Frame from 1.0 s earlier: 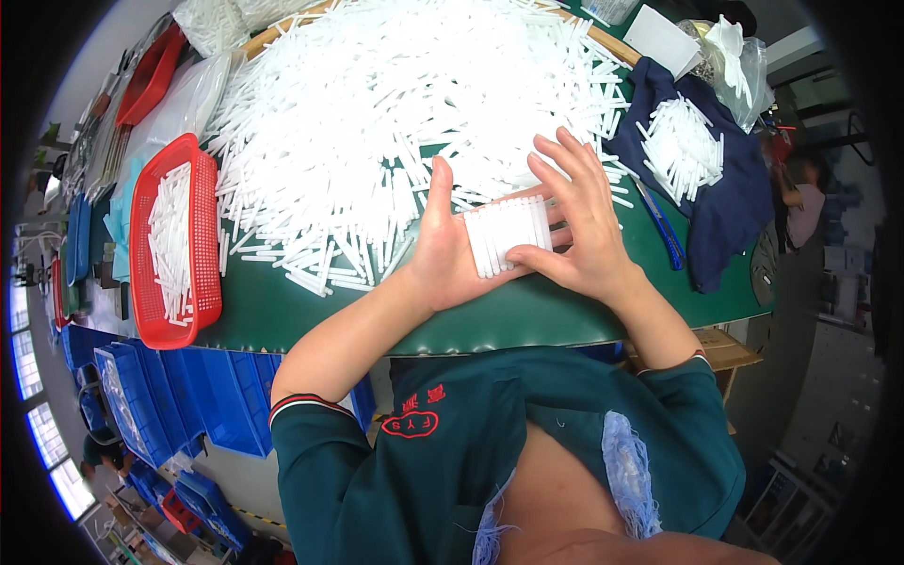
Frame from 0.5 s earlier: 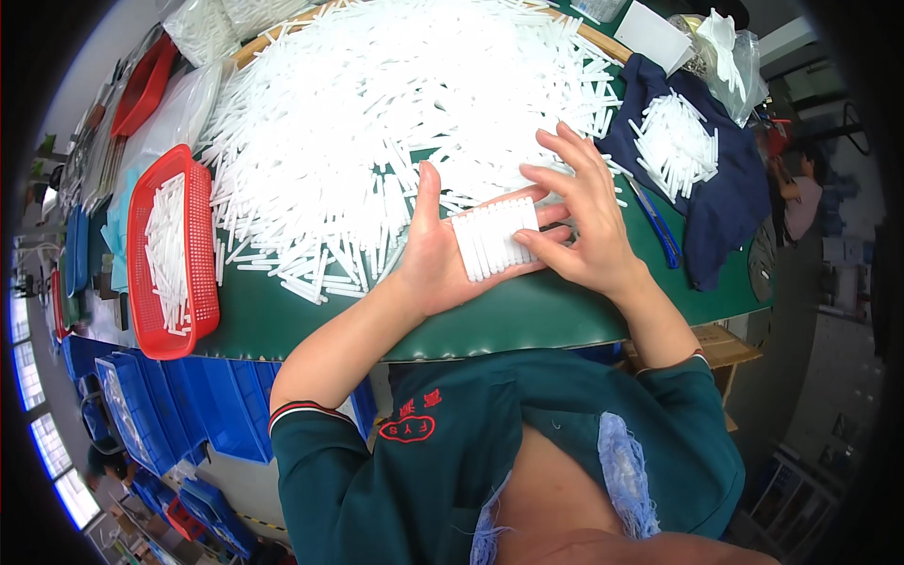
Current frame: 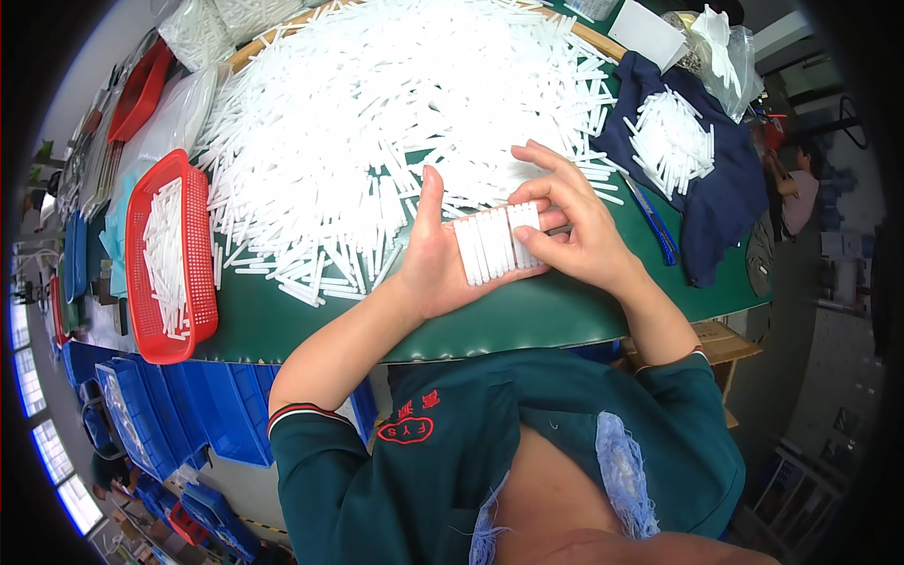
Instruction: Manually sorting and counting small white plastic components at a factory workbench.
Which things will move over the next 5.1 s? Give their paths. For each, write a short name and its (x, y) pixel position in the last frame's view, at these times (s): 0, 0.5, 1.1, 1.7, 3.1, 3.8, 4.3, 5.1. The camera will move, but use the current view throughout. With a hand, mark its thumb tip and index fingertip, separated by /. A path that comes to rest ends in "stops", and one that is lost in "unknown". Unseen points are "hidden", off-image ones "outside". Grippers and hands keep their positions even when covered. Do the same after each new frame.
bunch of white plastic sticks: (494, 243) (493, 241) (491, 238) (491, 238) (482, 225) (447, 197) (133, 238) hidden
single white plastic stick: (525, 233) (622, 168) hidden hidden hidden hidden hidden hidden
left hand: (411, 166)/(542, 198) (417, 163)/(540, 196) (406, 157)/(538, 193) (408, 160)/(537, 187) (393, 150)/(526, 171) (361, 145)/(473, 137) (91, 230)/(113, 217) (451, 155)/(503, 101)
right hand: (523, 235)/(519, 207) (635, 141)/(622, 121) (646, 122)/(664, 93) (519, 270)/(511, 186) (571, 179)/(569, 150) (569, 177)/(568, 149) (555, 165)/(554, 138) (506, 190)/(527, 120)

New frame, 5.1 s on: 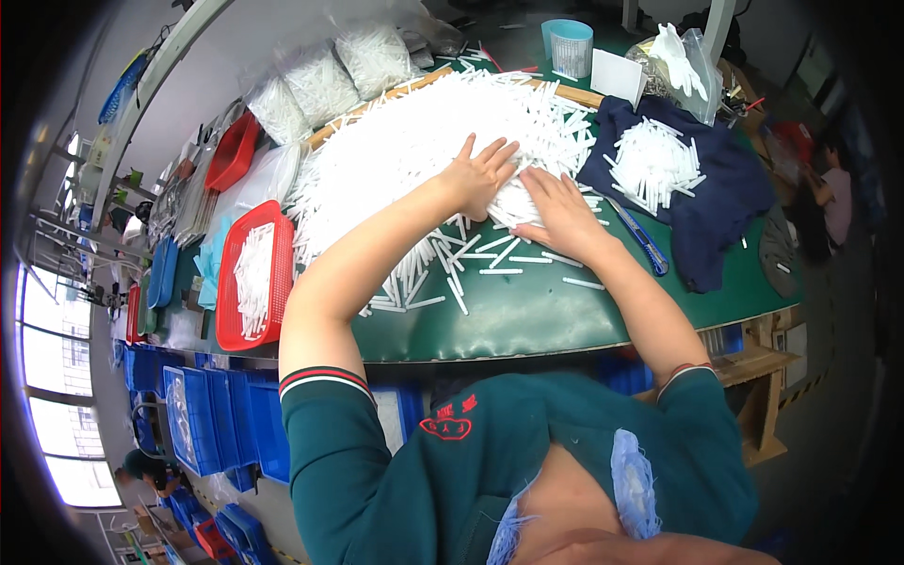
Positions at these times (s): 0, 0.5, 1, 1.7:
bunch of white plastic sticks: hidden hidden (425, 142) (461, 198)
left hand: (474, 210)/(511, 164) (464, 193)/(470, 163) (436, 140)/(419, 135) (477, 158)/(487, 158)
right hand: (516, 232)/(526, 174) (532, 277)/(529, 199) (508, 265)/(497, 199) (456, 224)/(428, 148)

